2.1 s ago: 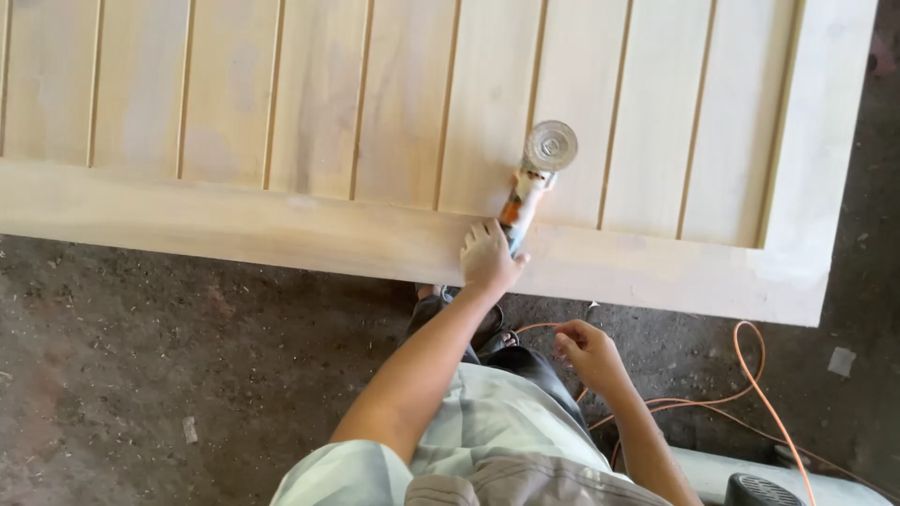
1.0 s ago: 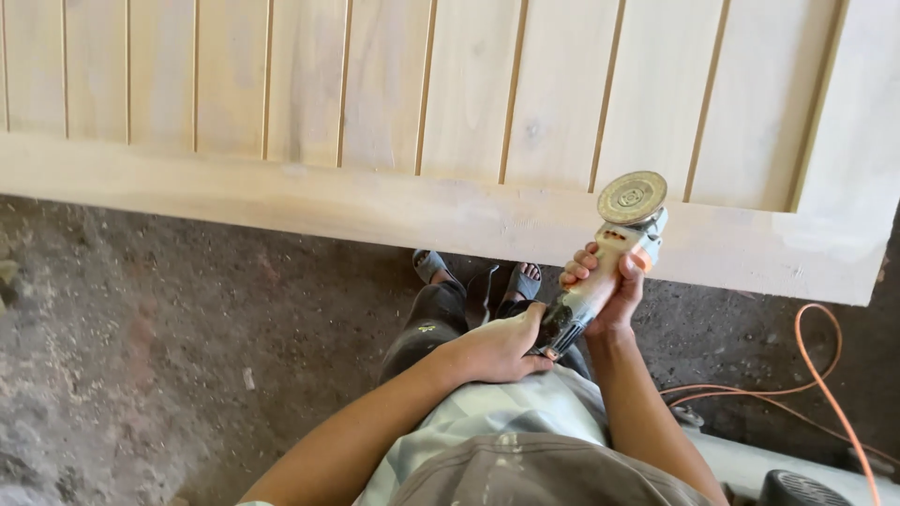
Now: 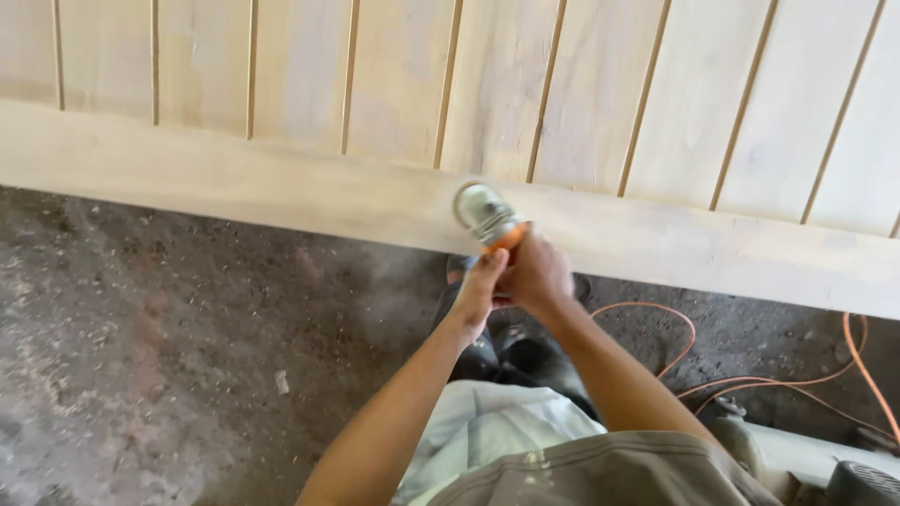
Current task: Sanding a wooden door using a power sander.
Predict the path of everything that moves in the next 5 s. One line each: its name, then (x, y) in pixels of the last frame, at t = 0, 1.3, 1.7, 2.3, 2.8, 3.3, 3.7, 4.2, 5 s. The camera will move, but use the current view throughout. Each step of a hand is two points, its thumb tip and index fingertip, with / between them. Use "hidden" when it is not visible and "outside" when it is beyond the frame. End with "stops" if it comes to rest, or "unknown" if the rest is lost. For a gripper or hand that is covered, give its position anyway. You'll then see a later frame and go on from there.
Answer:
orange and grey power sander: (502, 236) (712, 260) (772, 268) (869, 296) (865, 304) (629, 259) (514, 277) (576, 261) (549, 289)
left hand: (501, 252)/(516, 253) (722, 262)/(706, 277) (789, 269)/(760, 284) outside/(856, 320) outside/(840, 321) (635, 263)/(620, 274) (511, 283)/(522, 286) (582, 266)/(572, 271) (550, 300)/(556, 300)
right hand: (488, 261)/(519, 246) (698, 276)/(728, 268) (759, 283)/(788, 275) (859, 302)/(878, 308) (845, 304)/(874, 310) (617, 271)/(634, 275) (520, 312)/(538, 283) (573, 274)/(595, 271) (559, 304)/(575, 298)

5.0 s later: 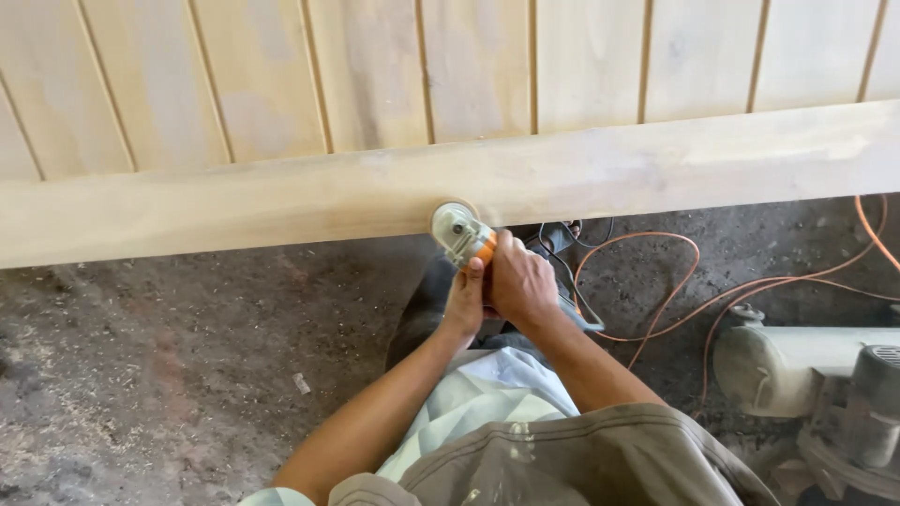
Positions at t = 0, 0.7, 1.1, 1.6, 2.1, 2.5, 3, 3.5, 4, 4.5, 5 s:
orange and grey power sander: (477, 249) (644, 238) (723, 236) (802, 234) outside (838, 196) (557, 215) (577, 217) (681, 217) (778, 209) (886, 205)
left hand: (472, 261)/(495, 256) (653, 244)/(645, 243) (746, 239)/(727, 239) (829, 241)/(801, 245) outside (873, 201)/(807, 239) (566, 226)/(568, 229) (577, 226)/(592, 219) (691, 226)/(682, 219) (809, 213)/(773, 208) outside/(877, 214)
right hand: (489, 262)/(505, 252) (645, 254)/(669, 242) (719, 252)/(744, 239) (799, 245)/(819, 235) (895, 247)/outside (814, 200)/(835, 205) (562, 230)/(582, 222) (589, 230)/(608, 216) (691, 233)/(713, 219) (776, 228)/(803, 213) (878, 220)/outside

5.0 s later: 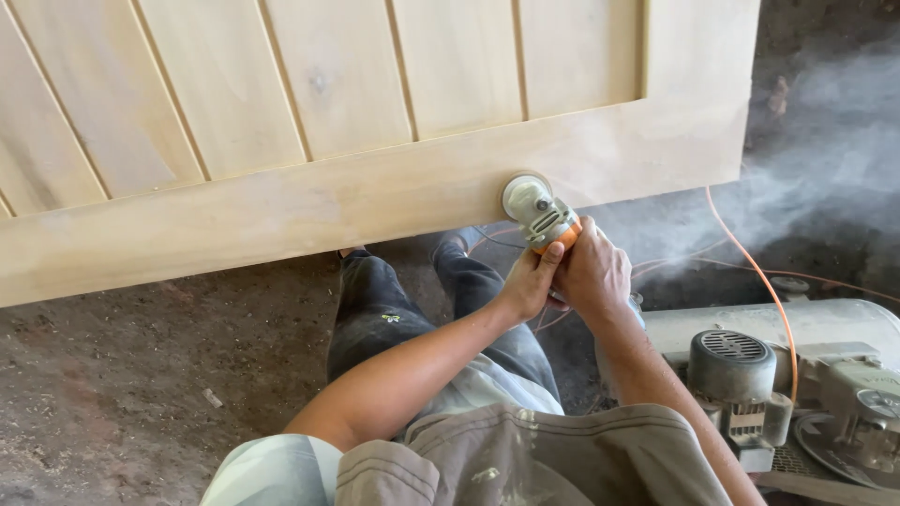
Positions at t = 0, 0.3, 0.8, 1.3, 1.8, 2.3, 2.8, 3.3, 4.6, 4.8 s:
orange and grey power sander: (554, 231) (626, 226) (721, 220) (732, 210) (729, 187) (722, 192) (728, 206) (692, 219) (515, 185) (592, 171)
left hand: (557, 242)/(565, 236) (633, 236)/(626, 236) (746, 228)/(721, 240) (742, 214)/(695, 231) (753, 193)/(707, 218) (749, 196)/(710, 215) (751, 219)/(709, 229) (718, 228)/(688, 238) (510, 197)/(536, 191) (594, 180)/(600, 179)
right hand: (551, 247)/(577, 236) (623, 239)/(643, 228) (710, 231)/(728, 234) (711, 211)/(724, 221) (714, 192)/(723, 202) (711, 198)/(726, 205) (711, 214)/(724, 223) (682, 227)/(703, 233) (524, 204)/(543, 189) (599, 187)/(618, 174)

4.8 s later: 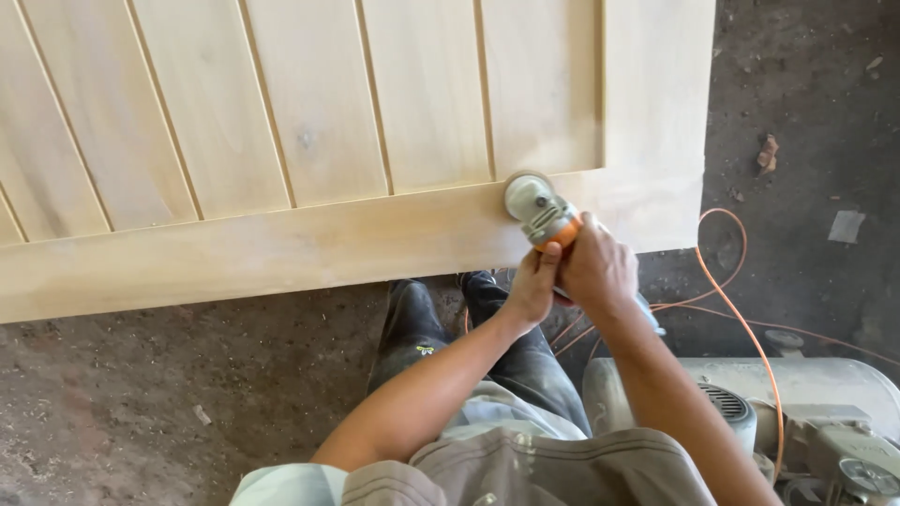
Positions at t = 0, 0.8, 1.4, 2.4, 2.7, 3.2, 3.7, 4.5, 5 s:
orange and grey power sander: (554, 229) (643, 230) (320, 265) (548, 260) (610, 256) (679, 253) (610, 229) (291, 272) (429, 255)
left hand: (550, 241)/(566, 235) (648, 237)/(640, 256) (299, 283)/(352, 260) (548, 268)/(563, 265) (614, 266)/(620, 261) (694, 264)/(692, 261) (620, 237)/(620, 253) (273, 285)/(332, 265) (404, 273)/(447, 267)
right hand: (560, 244)/(579, 233) (621, 240)/(644, 251) (343, 275)/(351, 261) (551, 275)/(574, 268) (608, 269)/(631, 267) (673, 266)/(697, 266) (591, 245)/(616, 253) (312, 291)/(318, 270) (426, 271)/(450, 271)

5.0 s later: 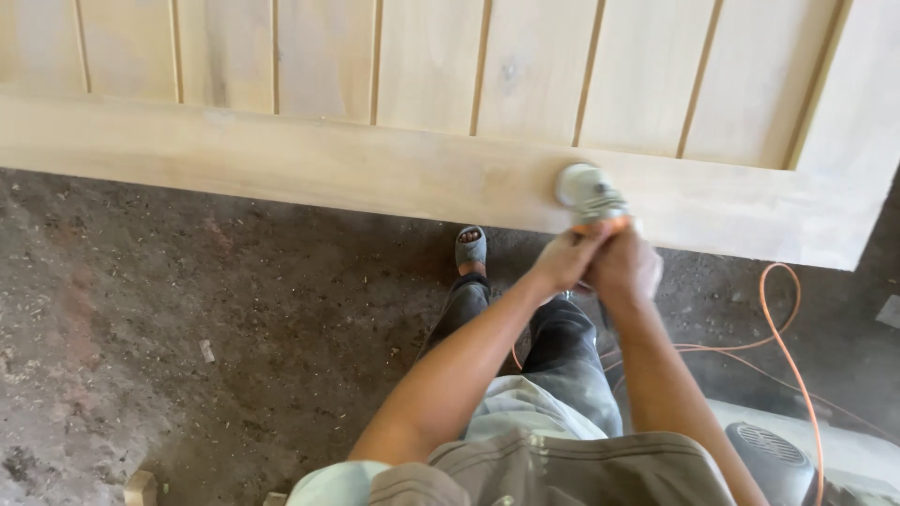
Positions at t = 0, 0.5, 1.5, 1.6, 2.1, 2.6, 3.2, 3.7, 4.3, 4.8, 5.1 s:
orange and grey power sander: (602, 219) (489, 204) (652, 280) (681, 285) (798, 311) (818, 284) (634, 256) (788, 287) (860, 276) (599, 236) (412, 201)
left hand: (601, 224)/(605, 238) (475, 212)/(503, 208) (654, 294)/(655, 296) (685, 297)/(683, 299) (823, 321)/(796, 334) (855, 289)/(809, 309) (637, 270)/(648, 279) (807, 297)/(777, 314) (884, 290)/(814, 317) (601, 235)/(596, 255) (393, 207)/(428, 220)
right hand: (590, 235)/(611, 241) (493, 225)/(504, 226) (657, 301)/(681, 295) (681, 301)/(706, 296) (796, 321)/(817, 325) (806, 290)/(822, 302) (643, 278)/(665, 265) (786, 302)/(812, 301) (842, 279)/(863, 294) (580, 244)/(607, 250) (411, 215)/(432, 216)

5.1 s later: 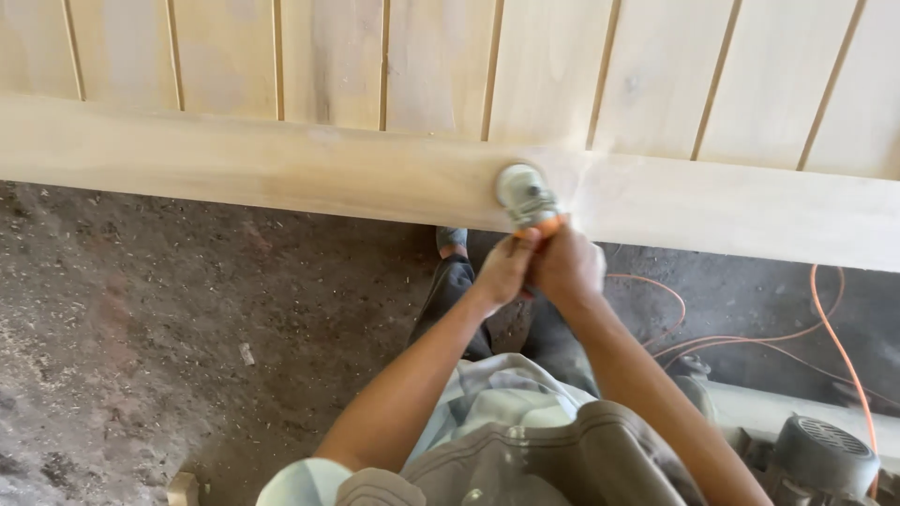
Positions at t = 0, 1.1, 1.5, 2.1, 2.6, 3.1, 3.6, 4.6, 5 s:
orange and grey power sander: (537, 221) (626, 208) (478, 199) (593, 219) (599, 200) (554, 195) (834, 233) (833, 258) (618, 210)
left hand: (531, 230)/(545, 238) (628, 205)/(623, 229) (475, 203)/(499, 209) (588, 219)/(592, 239) (598, 198)/(594, 213) (458, 193)/(429, 161) (663, 199)/(626, 140) (648, 225)/(636, 163) (471, 193)/(440, 145)
right hand: (536, 235)/(554, 235) (605, 211)/(636, 221) (483, 211)/(510, 208) (582, 231)/(608, 236) (580, 206)/(596, 227) (548, 221)/(577, 204) (813, 246)/(848, 241) (797, 257)/(830, 268) (599, 222)/(637, 214)

